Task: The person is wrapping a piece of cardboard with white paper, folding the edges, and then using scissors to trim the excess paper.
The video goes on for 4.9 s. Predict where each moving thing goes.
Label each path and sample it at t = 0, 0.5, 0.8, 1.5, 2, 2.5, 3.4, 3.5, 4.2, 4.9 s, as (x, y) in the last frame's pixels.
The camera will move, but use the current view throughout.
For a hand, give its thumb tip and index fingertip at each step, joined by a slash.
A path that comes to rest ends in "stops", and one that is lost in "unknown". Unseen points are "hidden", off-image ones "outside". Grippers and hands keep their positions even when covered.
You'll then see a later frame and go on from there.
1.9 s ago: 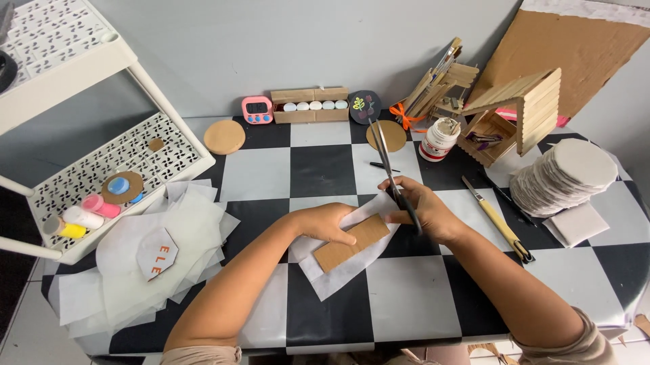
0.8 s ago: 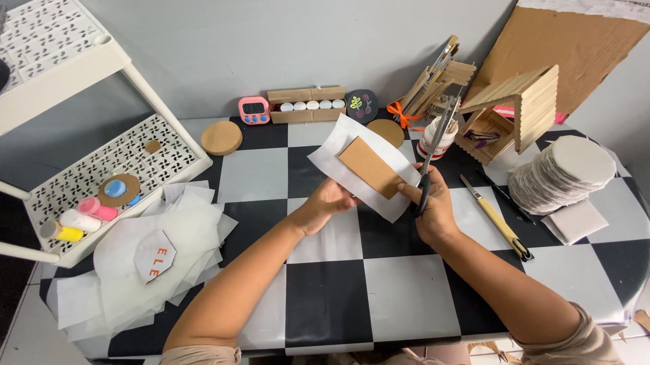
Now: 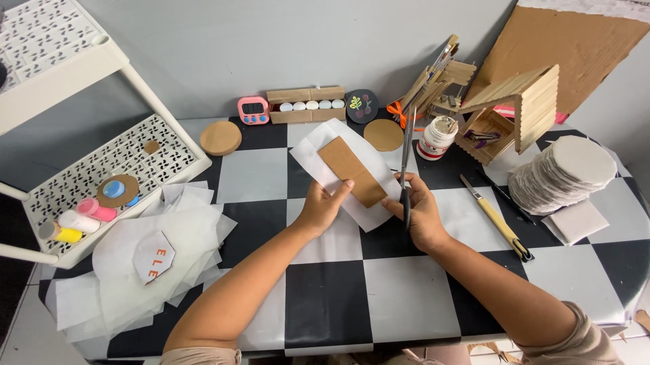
brown cardboard rectangle: (352, 171) (286, 141) (304, 146) (303, 144) (299, 143) (296, 139) (301, 142) (300, 141) (298, 142) (350, 180)
white paper sheet: (348, 173) (289, 148) (305, 150) (304, 149) (301, 149) (297, 145) (301, 147) (300, 146) (288, 142) (344, 185)
black-handled scissors: (404, 172) (386, 193) (381, 198) (382, 197) (379, 196) (376, 203) (370, 207) (370, 207) (389, 191) (455, 190)
left hand: (357, 181)/(351, 168) (286, 144)/(275, 141) (308, 151)/(295, 143) (308, 148)/(294, 137) (308, 145)/(294, 137) (302, 142)/(288, 134) (309, 143)/(292, 136) (308, 142)/(291, 134) (304, 145)/(288, 136) (348, 186)/(342, 169)
right hand: (385, 201)/(394, 183) (386, 207)/(377, 207) (381, 214)/(373, 209) (381, 215)/(373, 206) (379, 220)/(374, 203) (377, 222)/(370, 213) (370, 229)/(366, 215) (371, 229)/(367, 214) (401, 217)/(396, 192) (461, 221)/(468, 191)

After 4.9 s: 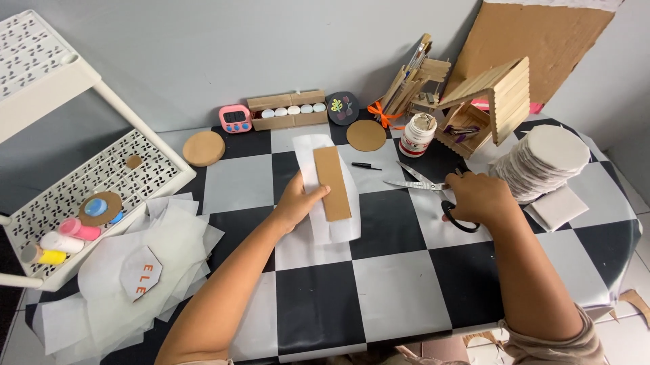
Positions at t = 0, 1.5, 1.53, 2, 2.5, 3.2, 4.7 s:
brown cardboard rectangle: (332, 184) (348, 190) (348, 191) (326, 193) (325, 189) (323, 181) (319, 188)
white paper sheet: (327, 189) (345, 191) (345, 190) (326, 196) (323, 195) stops
black-handled scissors: (439, 187) (416, 177) stops
left hand: (330, 189)/(324, 173) (353, 195)/(339, 166) (347, 192)/(333, 163) (307, 195)/(307, 163) (302, 191)/(314, 181) (299, 190)/(305, 178) (276, 202)/(298, 177)
right hand: (445, 217)/(451, 187) (373, 200)/(388, 175) (374, 200)/(389, 174) (353, 183)/(349, 155) (347, 176)/(343, 175) (348, 180)/(341, 175) (350, 187)/(347, 183)

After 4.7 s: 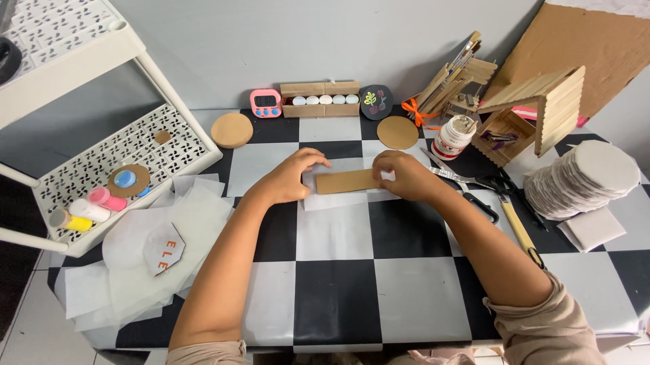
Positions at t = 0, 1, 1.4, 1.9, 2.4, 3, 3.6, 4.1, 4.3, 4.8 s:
black and white marker pen: (402, 167) (402, 167) (402, 167) (399, 168) (418, 165) (420, 162) (426, 164) stops
wooden glue spreader stick: hidden hidden hidden hidden hidden hidden (488, 106) (472, 117) (465, 116) (468, 113)
left hand: (304, 191)/(327, 168) (324, 189)/(334, 177) (323, 190)/(336, 180) (321, 202)/(334, 187) (323, 204)/(344, 185) stops
right hand: (378, 184)/(375, 179) (424, 170)/(418, 161) (445, 176)/(437, 171) (406, 172)/(405, 167) (425, 167)/(426, 162) (434, 167)/(433, 163) (479, 111)/(485, 105) (476, 107)/(475, 117) (460, 114)/(459, 117) (463, 114)/(469, 122)

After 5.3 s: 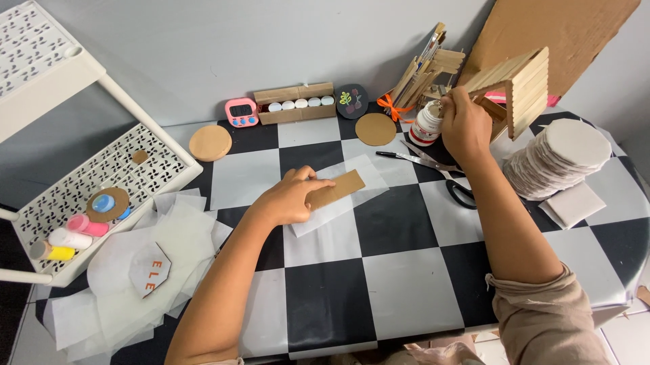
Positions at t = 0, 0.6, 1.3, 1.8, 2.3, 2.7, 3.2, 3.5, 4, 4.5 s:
wooden glue spreader stick: (444, 100) (445, 97) (442, 98) (465, 85) (381, 170) (375, 169) (378, 168) (376, 176) (373, 179) (361, 196)
right hand: (442, 97)/(450, 103) (448, 98)/(451, 98) (443, 102)/(448, 99) (509, 68)/(501, 78) (400, 172)/(402, 173) (391, 179)/(388, 171) (393, 177)/(391, 170) (391, 183)/(388, 180) (390, 187)/(385, 183) (379, 206)/(375, 205)

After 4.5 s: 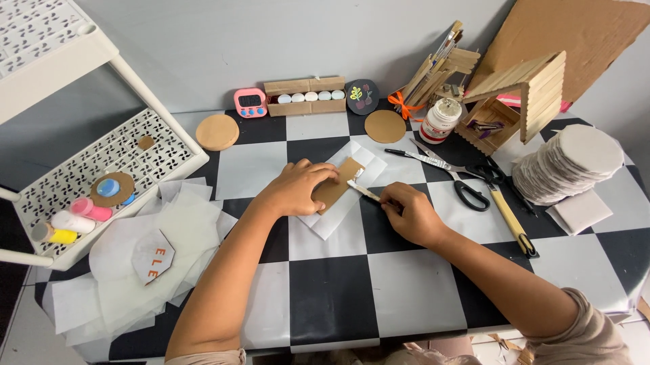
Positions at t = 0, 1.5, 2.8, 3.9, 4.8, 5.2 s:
wooden glue spreader stick: (369, 194) (376, 179) (357, 195) (353, 203) (375, 177) (356, 198)
left hand: (321, 209)/(336, 178) (316, 207)/(332, 186) (313, 203)/(326, 190) stops
right hand: (386, 205)/(382, 203) (391, 191)/(391, 192) (379, 205)/(371, 208) (369, 217)/(366, 219) (392, 189)/(390, 193) (372, 212)/(368, 214)

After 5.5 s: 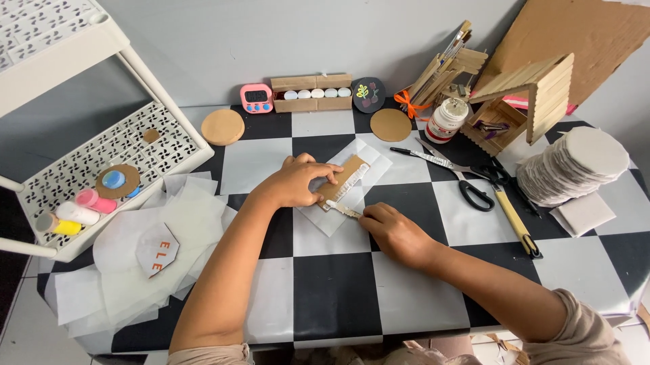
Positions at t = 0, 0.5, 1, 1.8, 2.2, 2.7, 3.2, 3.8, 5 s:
wooden glue spreader stick: (345, 210) (349, 205) (359, 201) (361, 201) (355, 203) (343, 214) (376, 177) (374, 179) (381, 173)
right hand: (368, 222)/(363, 225) (372, 216)/(364, 216) (378, 213)/(372, 216) (377, 215)/(374, 213) (374, 213)/(372, 212) (365, 226)/(361, 227) (388, 193)/(386, 194) (392, 191)/(387, 192) (399, 187)/(396, 191)

